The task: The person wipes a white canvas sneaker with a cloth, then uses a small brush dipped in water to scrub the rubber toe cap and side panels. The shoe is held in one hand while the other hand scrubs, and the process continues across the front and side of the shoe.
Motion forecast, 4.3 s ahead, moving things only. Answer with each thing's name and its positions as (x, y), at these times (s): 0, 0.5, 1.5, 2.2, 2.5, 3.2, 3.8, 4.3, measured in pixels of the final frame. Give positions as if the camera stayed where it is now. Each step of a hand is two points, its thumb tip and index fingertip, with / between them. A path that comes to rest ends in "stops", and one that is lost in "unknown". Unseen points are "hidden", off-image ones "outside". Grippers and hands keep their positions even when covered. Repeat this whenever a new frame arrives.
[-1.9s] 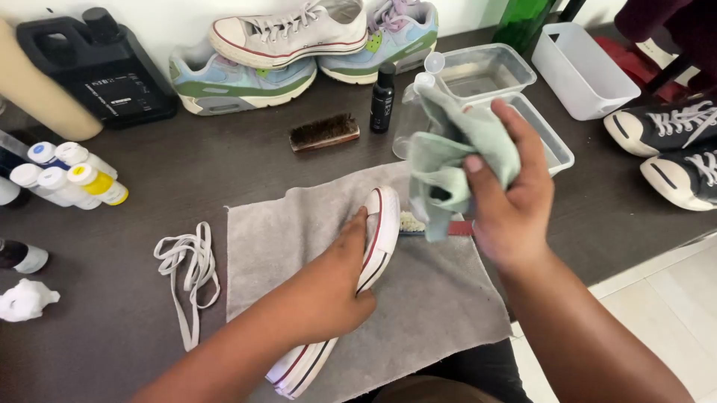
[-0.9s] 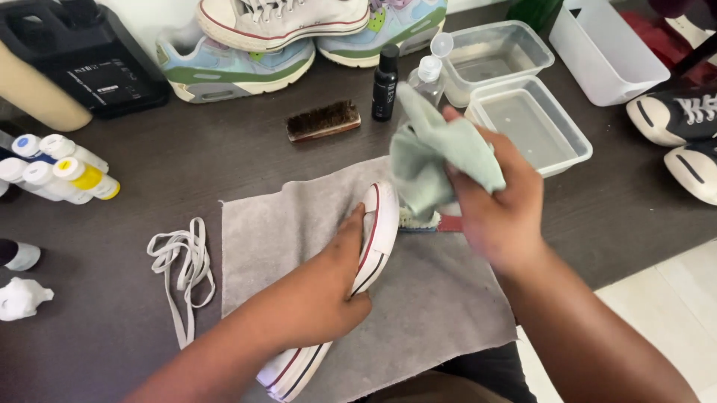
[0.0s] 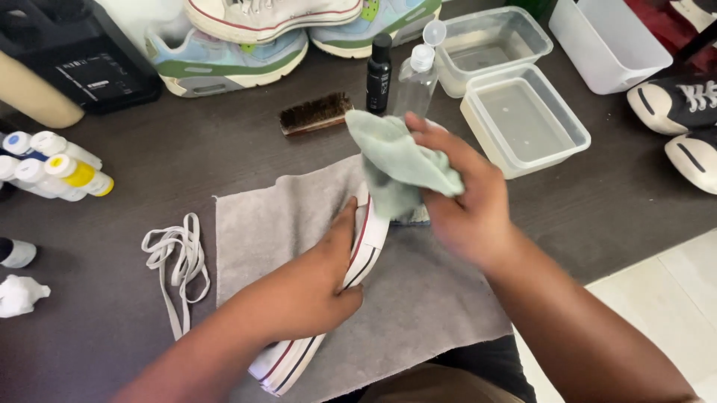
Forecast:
white canvas sneaker without laces: (342, 285) (296, 340) (292, 341) (295, 345) (337, 285) (339, 285) (292, 345) (353, 266)
light green cloth: (401, 165) (352, 258) (362, 294) (355, 270) (411, 187) (406, 195) (363, 281) (652, 204)
left hand: (356, 291)/(352, 198) (365, 288)/(369, 221) (377, 313)/(350, 199) (380, 302)/(401, 245) (358, 289)/(348, 206) (355, 289)/(350, 202) (370, 294)/(365, 200) (364, 291)/(354, 198)
right hand: (421, 175)/(416, 141) (358, 295)/(351, 261) (386, 330)/(368, 299) (362, 315)/(354, 274) (441, 195)/(432, 154) (431, 209)/(426, 164) (385, 322)/(353, 293) (656, 212)/(675, 185)

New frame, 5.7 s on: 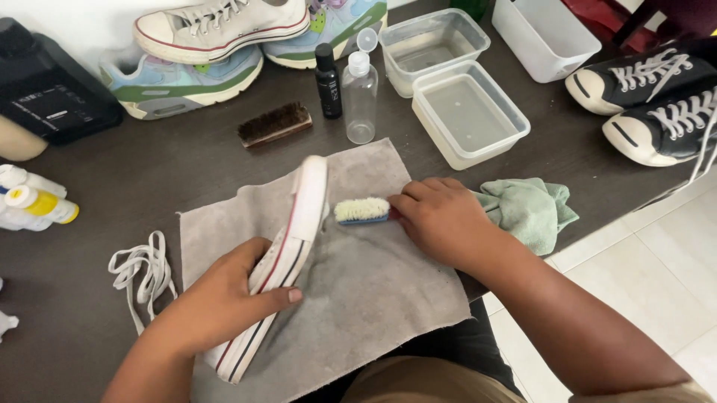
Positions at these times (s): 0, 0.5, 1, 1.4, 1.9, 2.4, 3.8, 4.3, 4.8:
white canvas sneaker without laces: (280, 269) (275, 263) (274, 269) (273, 276) (284, 288) (287, 280) (296, 267) stops
small blue and red scrub brush: (387, 209) (419, 179) (476, 105) (473, 112) (494, 97) (493, 99) (508, 99) stops
left hand: (296, 291)/(284, 261) (259, 236)/(291, 257) (262, 238)/(287, 246) (270, 245)/(300, 240) (284, 258)/(309, 237) (285, 255)/(308, 244) (284, 259)/(309, 243) stops
right hand: (393, 212)/(392, 201) (432, 197)/(423, 180) (493, 115)/(487, 97) (489, 120)/(481, 109) (509, 107)/(497, 81) (504, 109)/(503, 83) (517, 110)/(522, 82) (519, 109)/(522, 84) (518, 113)/(516, 91)

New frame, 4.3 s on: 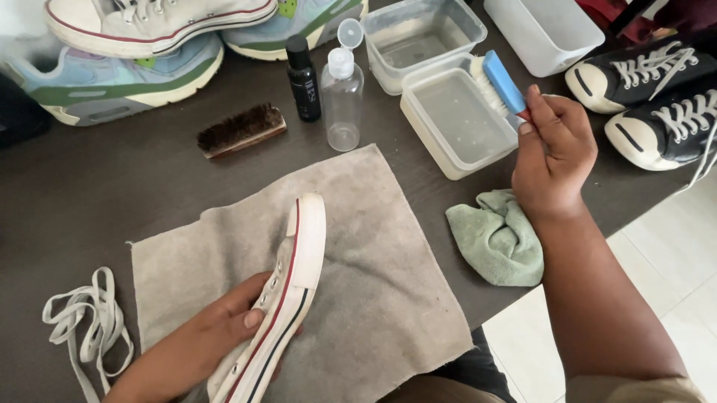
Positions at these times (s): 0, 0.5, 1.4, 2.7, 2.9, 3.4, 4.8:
small blue and red scrub brush: (520, 110) (517, 112) (544, 101) (544, 105) (544, 105) (531, 101) (489, 116)
right hand: (529, 118)/(533, 91) (527, 123)/(525, 97) (553, 117)/(565, 80) (547, 121)/(561, 98) (545, 121)/(561, 96) (539, 117)/(547, 95) (514, 124)/(513, 113)

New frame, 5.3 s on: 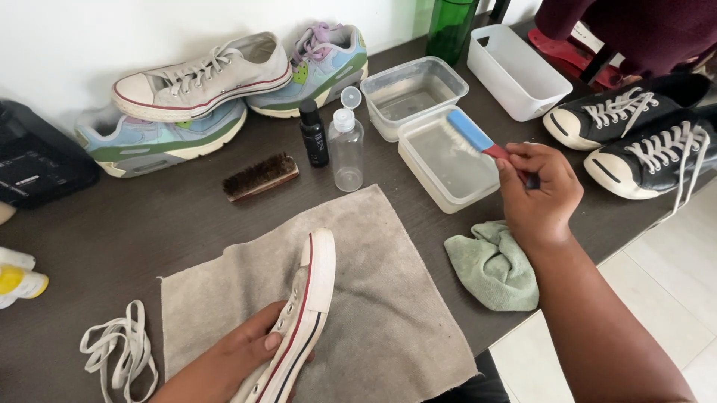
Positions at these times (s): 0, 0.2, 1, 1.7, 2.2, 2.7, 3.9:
small blue and red scrub brush: (490, 148) (491, 146) (500, 143) (507, 144) stops
right hand: (503, 160)/(515, 168) (506, 159)/(523, 172) (506, 160)/(526, 182) stops

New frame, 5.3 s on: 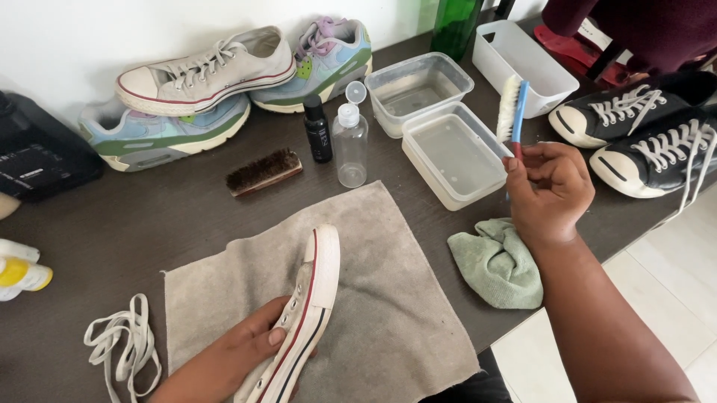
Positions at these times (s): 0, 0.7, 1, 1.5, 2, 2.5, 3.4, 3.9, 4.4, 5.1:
white canvas sneaker without laces: (300, 325) (300, 325) (300, 325) (300, 325) (289, 360) (302, 354) (310, 334) (306, 335) (314, 327) (324, 325)
small blue and red scrub brush: (515, 141) (514, 141) (514, 141) (512, 141) (514, 140) (508, 139) (369, 247) (356, 262) (346, 265) (349, 284)
left hand: (288, 325)/(307, 296) (288, 328)/(311, 298) (288, 325)/(304, 295) (288, 326)/(308, 297) (293, 327)/(312, 303) (308, 302)/(330, 307) (310, 283)/(337, 300) (317, 283)/(337, 301) (317, 277)/(333, 276) (324, 282)/(315, 248)
right hand: (509, 158)/(531, 182) (509, 158)/(530, 181) (508, 157)/(531, 182) (511, 158)/(531, 181) (515, 157)/(526, 181) (506, 156)/(526, 181) (388, 247)/(368, 240) (324, 216)/(367, 221) (313, 221)/(351, 222) (333, 230)/(357, 243)

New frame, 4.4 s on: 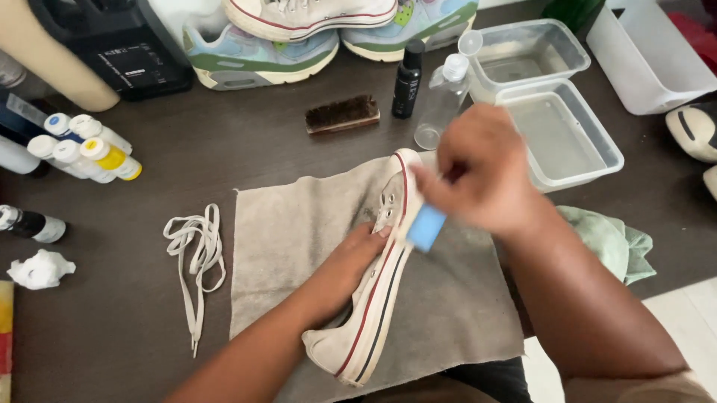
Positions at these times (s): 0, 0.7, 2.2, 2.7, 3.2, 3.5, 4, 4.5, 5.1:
white canvas sneaker without laces: (375, 272) (385, 273) (380, 289) (381, 280) (386, 282) stops
small blue and red scrub brush: (430, 218) (437, 235) (416, 289) (426, 246) (450, 209) (414, 272) (439, 227) (451, 207) (421, 267)
left hand: (393, 224)/(399, 230) (396, 232)/(385, 199) (405, 243)/(396, 213) (394, 234)/(393, 208) (396, 238)/(384, 211) (395, 237)/(384, 211) (395, 240)/(386, 213) stops
right hand: (407, 167)/(445, 176) (433, 178)/(451, 197) (392, 234)/(430, 246) (417, 189)/(442, 211) (449, 158)/(472, 182) (404, 217)/(428, 236) (435, 170)/(462, 199) (451, 152)/(475, 177) (411, 207)/(439, 231)

